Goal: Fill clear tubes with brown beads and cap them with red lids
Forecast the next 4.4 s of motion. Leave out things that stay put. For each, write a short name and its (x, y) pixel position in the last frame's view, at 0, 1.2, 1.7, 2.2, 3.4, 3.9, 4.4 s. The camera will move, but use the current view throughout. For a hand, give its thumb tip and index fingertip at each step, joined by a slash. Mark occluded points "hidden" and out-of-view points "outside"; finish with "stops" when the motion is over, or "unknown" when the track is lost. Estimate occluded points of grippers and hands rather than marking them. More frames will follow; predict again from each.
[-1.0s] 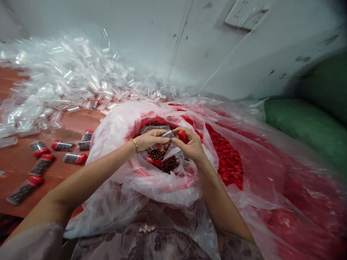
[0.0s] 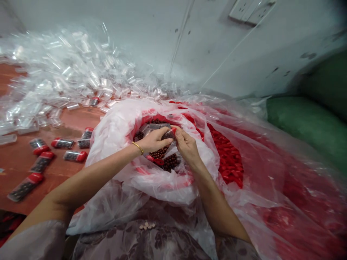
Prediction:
clear plastic tube: (168, 135) (167, 154) (128, 143) hidden hidden (64, 170) (64, 170)
red lid: hidden hidden (134, 138) hidden hidden (76, 168) (76, 168)
red lid: hidden hidden hidden hidden (198, 143) (185, 137) (182, 133)
left hand: (173, 140)/(174, 136) (170, 157)/(168, 156) (154, 151)/(152, 149) unknown

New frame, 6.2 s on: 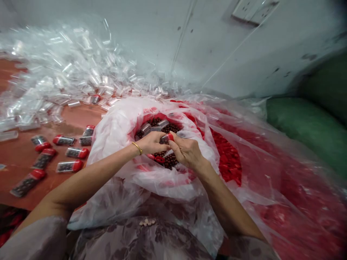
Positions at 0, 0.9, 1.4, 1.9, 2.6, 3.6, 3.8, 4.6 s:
clear plastic tube: (164, 139) (162, 158) (152, 151) hidden hidden (38, 189) stops
red lid: (171, 137) (169, 157) (157, 145) hidden hidden (53, 181) stops
red lid: (151, 157) (151, 157) (151, 157) (151, 157) (175, 132) (193, 147) (189, 136) (177, 134)
left hand: (172, 147)/(166, 146) (171, 166)/(167, 162) (163, 156)/(159, 153) (58, 161)/(60, 153) (154, 146)/(154, 146) (170, 148)/(169, 144) (169, 152)/(171, 144) (169, 150)/(170, 145)
right hand: (170, 142)/(168, 132) (172, 128)/(152, 125) (183, 126)/(161, 126) (159, 158)/(160, 158) (181, 139)/(178, 136) (198, 137)/(195, 135) (191, 137)/(184, 133) (177, 138)/(175, 136)

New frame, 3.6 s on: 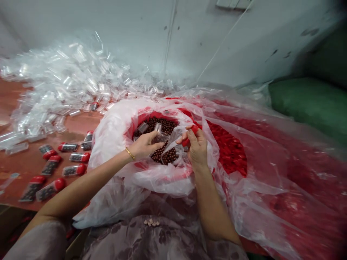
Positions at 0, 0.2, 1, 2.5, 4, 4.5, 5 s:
clear plastic tube: (159, 139) (159, 141) (157, 141) (159, 148) hidden hidden hidden
red lid: (186, 141) (180, 131) (169, 131) (163, 146) hidden hidden hidden
left hand: (164, 145)/(164, 141) (162, 149)/(164, 141) (162, 146)/(163, 142) (162, 156)/(159, 154) (119, 139)/(119, 137) (155, 141)/(149, 139) unknown
right hand: (188, 130)/(187, 129) (181, 132)/(175, 129) (169, 134)/(168, 132) (176, 125)/(160, 131) unknown

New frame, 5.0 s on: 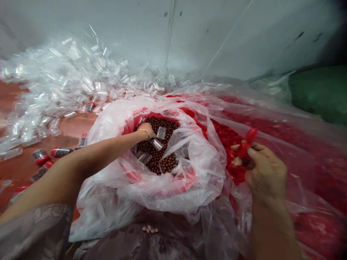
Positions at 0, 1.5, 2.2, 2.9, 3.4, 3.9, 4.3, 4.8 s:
clear plastic tube: hidden (164, 131) (158, 137) (155, 134) (153, 136) (155, 137) (153, 131) (149, 129)
red lid: (244, 149) (191, 142) (165, 126) (160, 132) (159, 136) (161, 135) (155, 126) (153, 121)
right hand: (246, 149)/(243, 145) (192, 141)/(196, 134) (177, 120)/(182, 118) (166, 125)/(166, 126) (166, 146)/(159, 129) (158, 147)/(154, 121) (152, 140)/(160, 120) (161, 137)/(171, 113)

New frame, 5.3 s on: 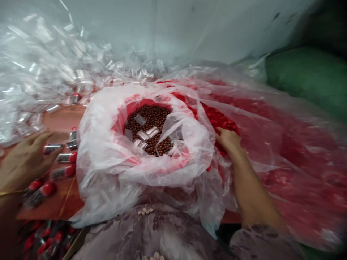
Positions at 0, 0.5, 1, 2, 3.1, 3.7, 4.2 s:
clear plastic tube: hidden hidden (150, 130) (158, 124) (156, 123) stops
red lid: hidden (219, 131) (178, 114) (164, 118) (163, 116) (162, 120) (163, 122)
left hand: (65, 145)/(72, 129) (151, 130)/(157, 133) (150, 135)/(146, 137) (164, 132)/(163, 126) (158, 131)/(158, 126) (157, 132)/(156, 128) (155, 133)/(156, 129)
right hand: (214, 134)/(214, 131) (220, 112)/(219, 114) (184, 115)/(184, 119) (170, 125)/(163, 117) (166, 123)/(159, 111) (162, 128)/(154, 114) (160, 132)/(153, 115)

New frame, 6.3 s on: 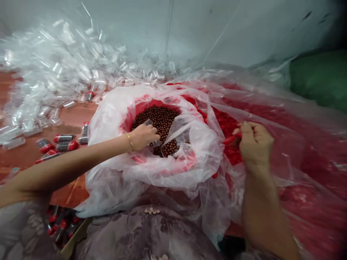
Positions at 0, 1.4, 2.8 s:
clear plastic tube: (155, 142) (166, 126) (162, 123)
red lid: (232, 139) (173, 119) (160, 111)
left hand: (153, 139)/(154, 140) (170, 134)/(174, 127) (171, 127)/(169, 127)
right hand: (242, 124)/(236, 127) (183, 114)/(180, 117) (168, 115)/(161, 110)

